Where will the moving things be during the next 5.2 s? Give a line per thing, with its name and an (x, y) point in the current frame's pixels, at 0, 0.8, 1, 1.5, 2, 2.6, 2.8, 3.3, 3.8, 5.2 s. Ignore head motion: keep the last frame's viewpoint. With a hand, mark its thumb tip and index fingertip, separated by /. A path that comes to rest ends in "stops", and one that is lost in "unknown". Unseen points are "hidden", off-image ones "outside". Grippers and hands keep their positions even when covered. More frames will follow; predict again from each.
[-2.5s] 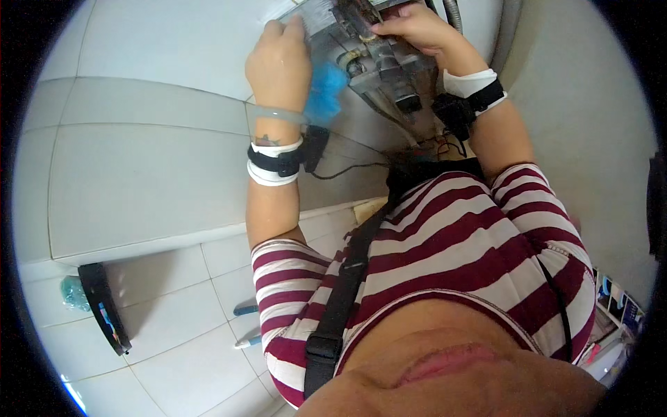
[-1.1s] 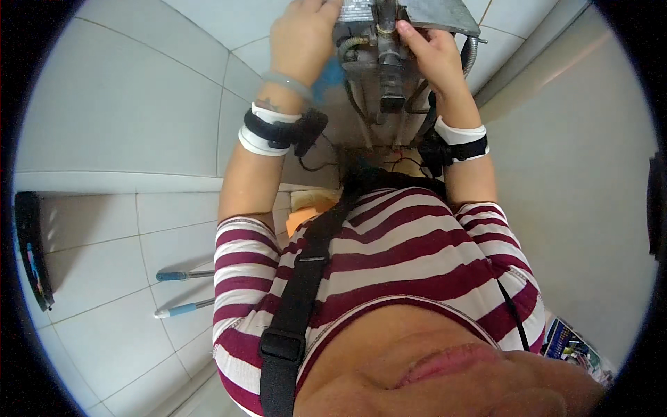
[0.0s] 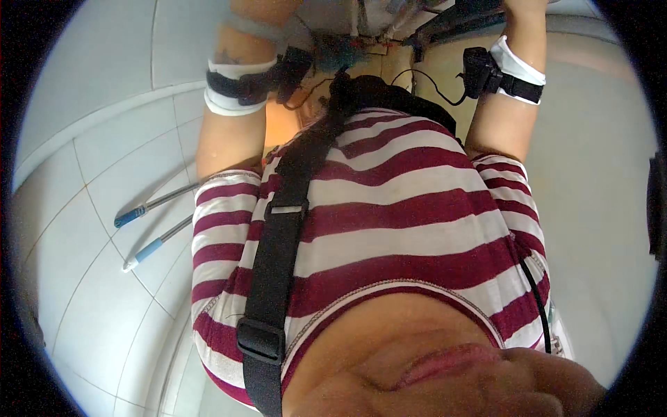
left hand: outside (316, 101)/(318, 85) (328, 119)/(327, 107) (399, 176)/(380, 125) (397, 175)/(383, 113) (389, 149)/(377, 104) (396, 164)/(372, 107) (398, 187)/(362, 112) unknown
right hand: outside (450, 26)/(450, 19) (427, 57)/(426, 55) (431, 91)/(437, 85) (398, 42)/(399, 31) (407, 34)/(407, 29) (407, 64)/(410, 56) (402, 51)/(389, 35) unknown

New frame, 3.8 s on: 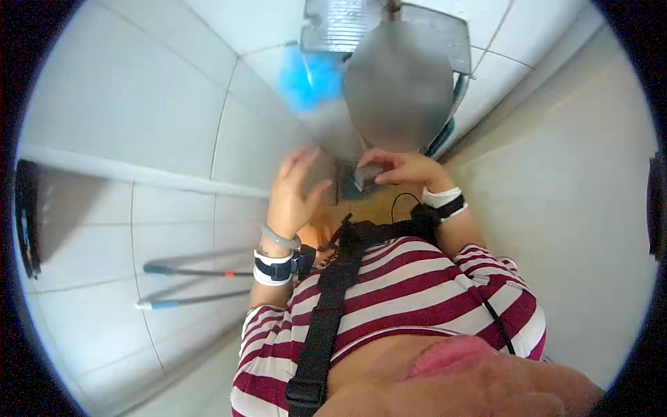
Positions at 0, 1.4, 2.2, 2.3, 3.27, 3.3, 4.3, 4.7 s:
small gray metal bracket: (367, 176) (451, 53) (419, 60) (420, 57) (413, 78) (415, 76) (433, 68) (433, 48)
left hand: (328, 183)/(322, 146) (369, 20)/(371, 20) (359, 17)/(360, 19) (354, 20)/(361, 20) (364, 21)/(368, 24) (364, 21)/(367, 24) outside outside
right hand: (376, 184)/(359, 166) (457, 72)/(466, 50) (432, 68)/(420, 62) (433, 65)/(419, 63) (433, 77)/(425, 61) (435, 75)/(428, 57) (431, 79)/(435, 47) (460, 60)/(462, 40)

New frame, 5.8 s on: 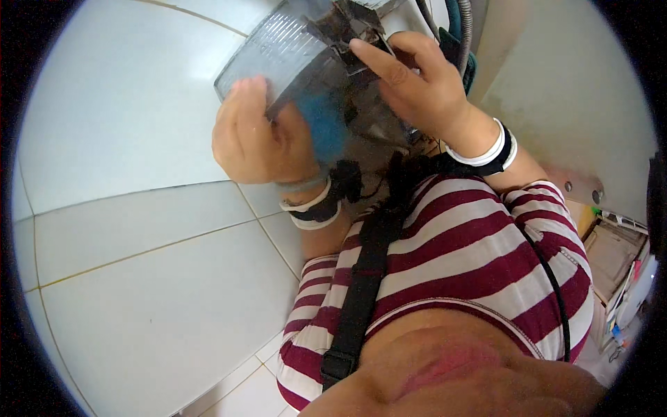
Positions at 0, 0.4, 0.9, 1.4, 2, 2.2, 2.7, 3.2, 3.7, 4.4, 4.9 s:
small gray metal bracket: (364, 51) (367, 58) (401, 47) (384, 52) (351, 59) (349, 62) (318, 84) (312, 117) (332, 86) (348, 70) (342, 90)
left hand: (263, 86)/(259, 74) (266, 90)/(259, 78) (300, 43)/(284, 26) (293, 64)/(290, 56) (323, 83)/(297, 61) (352, 77)/(310, 51) (327, 97)/(279, 86) (300, 124)/(276, 115) (275, 98)/(281, 82) (308, 97)/(282, 83) (280, 109)/(286, 96)
right hand: (385, 70)/(358, 48) (359, 83)/(376, 42) (407, 64)/(418, 29) (383, 67)/(407, 28) (353, 79)/(380, 27) (355, 74)/(375, 19) (329, 99)/(324, 50) (324, 134)/(318, 100) (348, 100)/(340, 31) (354, 83)/(351, 4) (354, 100)/(345, 23)

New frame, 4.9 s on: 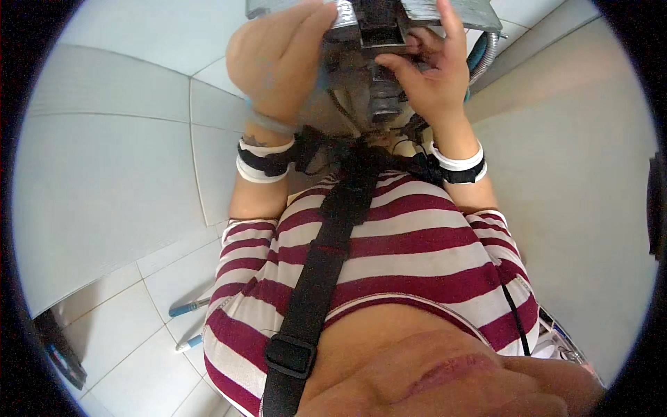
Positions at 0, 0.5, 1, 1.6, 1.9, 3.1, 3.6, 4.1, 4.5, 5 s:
small gray metal bracket: (382, 41) (370, 55) (370, 65) (399, 64) (396, 45) (390, 37) (398, 40) (384, 33) (374, 25) (372, 41)
left hand: (324, 13)/(342, 6) (297, 36)/(312, 25) (317, 56)/(314, 40) (386, 71)/(356, 31) (381, 56)/(352, 18) (352, 14)/outside (356, 19)/outside (375, 45)/outside (374, 42)/outside (366, 55)/(358, 3)
right hand: (383, 56)/outside (373, 75)/(427, 16) (368, 90)/(442, 61) (387, 73)/(407, 39) (385, 59)/(400, 30) (384, 46)/(379, 21) (394, 51)/(388, 25) (381, 52)/(375, 17) (375, 51)/(377, 20) (377, 59)/(372, 46)

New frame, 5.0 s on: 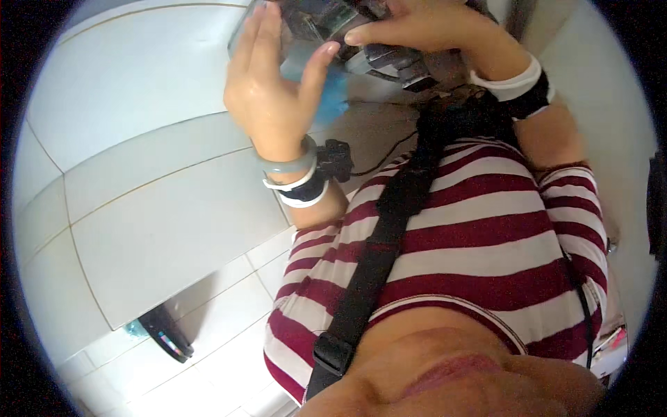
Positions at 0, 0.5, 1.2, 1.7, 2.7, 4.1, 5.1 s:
small gray metal bracket: (339, 23) (328, 27) (316, 33) (318, 34) (315, 44) (288, 31) (321, 32)
left hand: (340, 42)/(286, 5) (331, 45)/(274, 7) (311, 53)/(255, 20) (260, 50)/(242, 18) (245, 43)/(230, 24) (247, 43)/(232, 24) (228, 51)/(212, 35)
right hand: (354, 39)/(355, 21) (353, 39)/(339, 17) (332, 36)/(319, 6) (338, 48)/(332, 33) (327, 56)/(316, 19) (313, 19)/(261, 5) (338, 47)/(325, 7)

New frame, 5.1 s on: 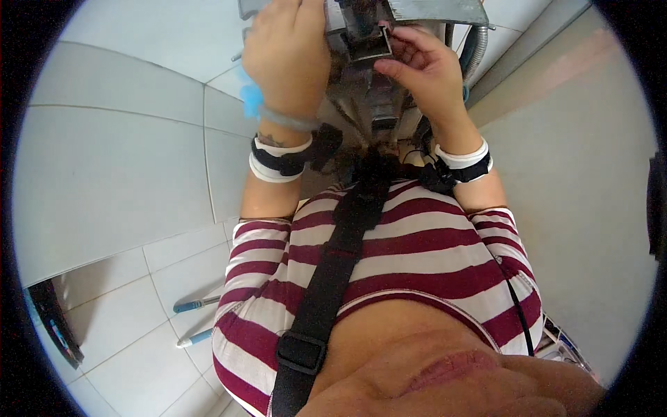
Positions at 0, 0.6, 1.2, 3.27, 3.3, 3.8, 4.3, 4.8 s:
small gray metal bracket: (368, 47) (363, 39) (370, 37) (392, 54) (395, 53) (393, 61) (389, 57) (376, 57)
left hand: (316, 6)/outside (308, 12)/outside (321, 3)/outside (382, 57)/(367, 13) (387, 58)/(371, 12) (390, 64)/(366, 21) (385, 64)/(357, 16) (368, 64)/(337, 11)
right hand: (375, 65)/(384, 31) (367, 57)/(376, 32) (370, 50)/(380, 25) (398, 68)/(401, 36) (402, 68)/(404, 36) (404, 73)/(406, 44) (402, 72)/(403, 44) (393, 76)/(387, 43)

